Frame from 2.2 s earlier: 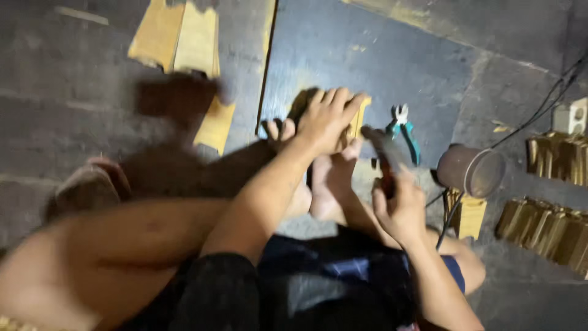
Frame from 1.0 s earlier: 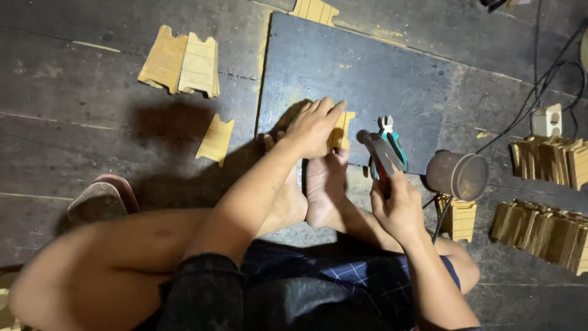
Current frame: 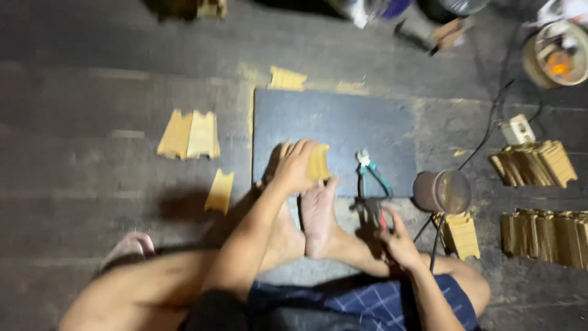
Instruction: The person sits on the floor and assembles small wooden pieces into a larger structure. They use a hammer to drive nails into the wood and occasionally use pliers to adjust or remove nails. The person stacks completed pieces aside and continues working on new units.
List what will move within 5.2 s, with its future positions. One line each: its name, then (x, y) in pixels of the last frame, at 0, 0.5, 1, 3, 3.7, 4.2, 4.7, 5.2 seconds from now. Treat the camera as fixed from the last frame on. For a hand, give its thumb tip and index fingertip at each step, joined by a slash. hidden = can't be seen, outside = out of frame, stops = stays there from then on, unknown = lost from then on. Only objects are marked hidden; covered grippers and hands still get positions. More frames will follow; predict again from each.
claw hammer with red and black handle: (379, 221) (419, 238) (419, 238) (364, 155) (375, 144) (375, 144) (375, 144) hidden
four-sided wooden box: (314, 162) (362, 244) outside hidden hidden hidden hidden hidden
left hand: (319, 181)/(318, 144) (369, 291)/(349, 213) outside (276, 198)/(270, 187) (202, 196)/(162, 167) outside outside outside
right hand: (380, 230)/(383, 204) (359, 266)/(365, 197) (324, 265)/(318, 208) (356, 144)/(362, 131) (451, 200)/(455, 186) (254, 202)/(252, 196) unknown

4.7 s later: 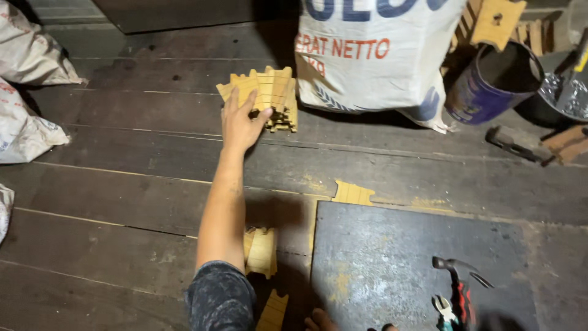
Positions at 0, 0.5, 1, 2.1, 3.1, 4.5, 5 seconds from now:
small bunch of notched wooden panels: (243, 90) (249, 89) (247, 82) (243, 86) (250, 83) (271, 253) (272, 252)
grooved yellow wooden panel: hidden (272, 84) (267, 78) (277, 67) (277, 79) hidden hidden
left hand: (270, 111)/(256, 92) (264, 113)/(251, 91) (266, 111)/(248, 86) (262, 107)/(244, 94) (235, 76)/(236, 85) (276, 278)/(260, 235) (274, 279)/(252, 233)

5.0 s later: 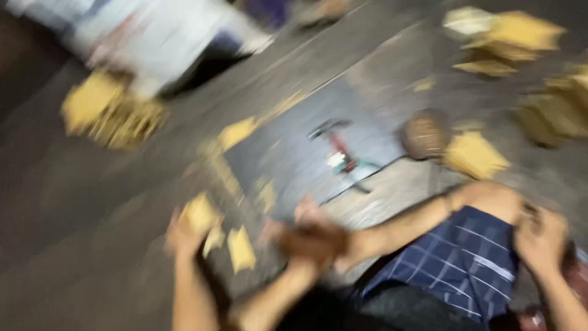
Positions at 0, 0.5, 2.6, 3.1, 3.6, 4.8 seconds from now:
small bunch of notched wooden panels: (199, 214) (201, 232) (195, 217) stops
pale notched wooden panel: hidden hidden (193, 217) (224, 187) (258, 170) (254, 177)
orange notched wooden panel: hidden hidden hidden (485, 140) (313, 149) (287, 144)
left hand: (214, 231)/(176, 213) (186, 232)/(169, 226) (202, 231)/(190, 227) (227, 207)/(225, 206) (261, 191)/(253, 176) (291, 218)/(264, 184)

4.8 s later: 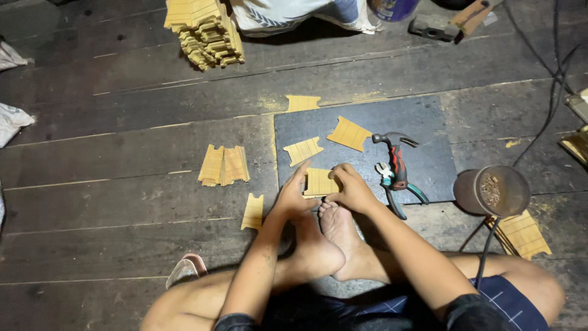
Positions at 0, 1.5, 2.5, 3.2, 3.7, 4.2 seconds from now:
left hand: (323, 204)/(311, 161) (324, 201)/(322, 167) stops
right hand: (325, 200)/(330, 178) (510, 188)/(510, 184) (496, 188)/(498, 188) (372, 188)/(372, 187) (334, 190)/(334, 189) (334, 193)/(334, 188)

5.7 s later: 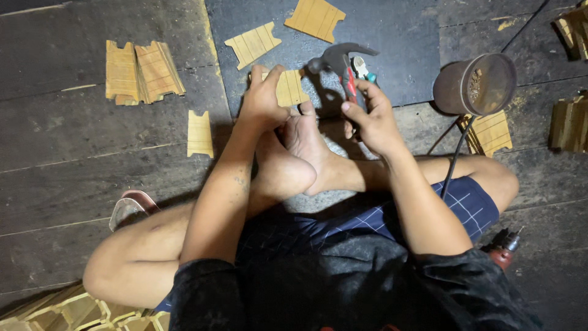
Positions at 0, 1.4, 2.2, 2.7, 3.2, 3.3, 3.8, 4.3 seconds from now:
claw hammer with red and black handle: (349, 85) (332, 111) (320, 121) (318, 123) (341, 113) (376, 98) (395, 83) (395, 83)
joined grooved wooden panels: (288, 88) (285, 86) (289, 88) (284, 90) (286, 85) (287, 95) (276, 94) (277, 93)
left hand: (291, 112)/(283, 72) (286, 110)/(284, 72) (289, 109)/(283, 73) (285, 109)/(283, 75) (289, 114)/(281, 76) (285, 116)/(280, 74) (252, 122)/(257, 86) (257, 119)/(259, 101)
right hand: (345, 105)/(347, 85) (324, 135)/(330, 107) (320, 141)/(325, 120) (320, 143)/(324, 130) (333, 132)/(344, 107) (362, 109)/(381, 85) (484, 74)/(484, 62) (472, 88)/(471, 86)

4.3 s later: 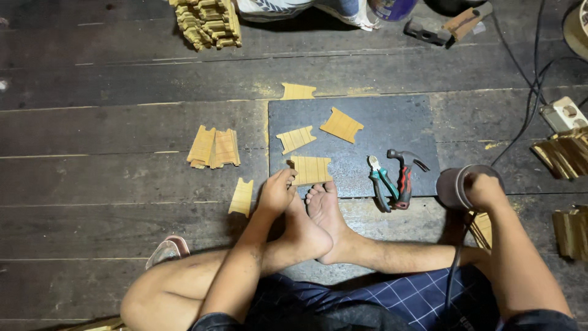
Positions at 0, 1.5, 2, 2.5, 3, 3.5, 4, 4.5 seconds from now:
claw hammer with red and black handle: (404, 176) (404, 176) (404, 176) (407, 169) (333, 190) (321, 184) (329, 190) (322, 191)
left hand: (291, 188)/(296, 174) (297, 187)/(295, 185) (296, 185)/(294, 183) (304, 184)/(295, 181) (303, 184)/(294, 180) (303, 183)/(295, 180) (295, 180)/(292, 174) (295, 182)/(296, 180)
right hand: (471, 188)/(471, 187) (304, 185)/(305, 181) (328, 180)/(336, 174) (396, 184)/(409, 178) (326, 210)/(332, 195) (321, 207)/(317, 181) (323, 209)/(325, 184) (322, 209)/(324, 185)

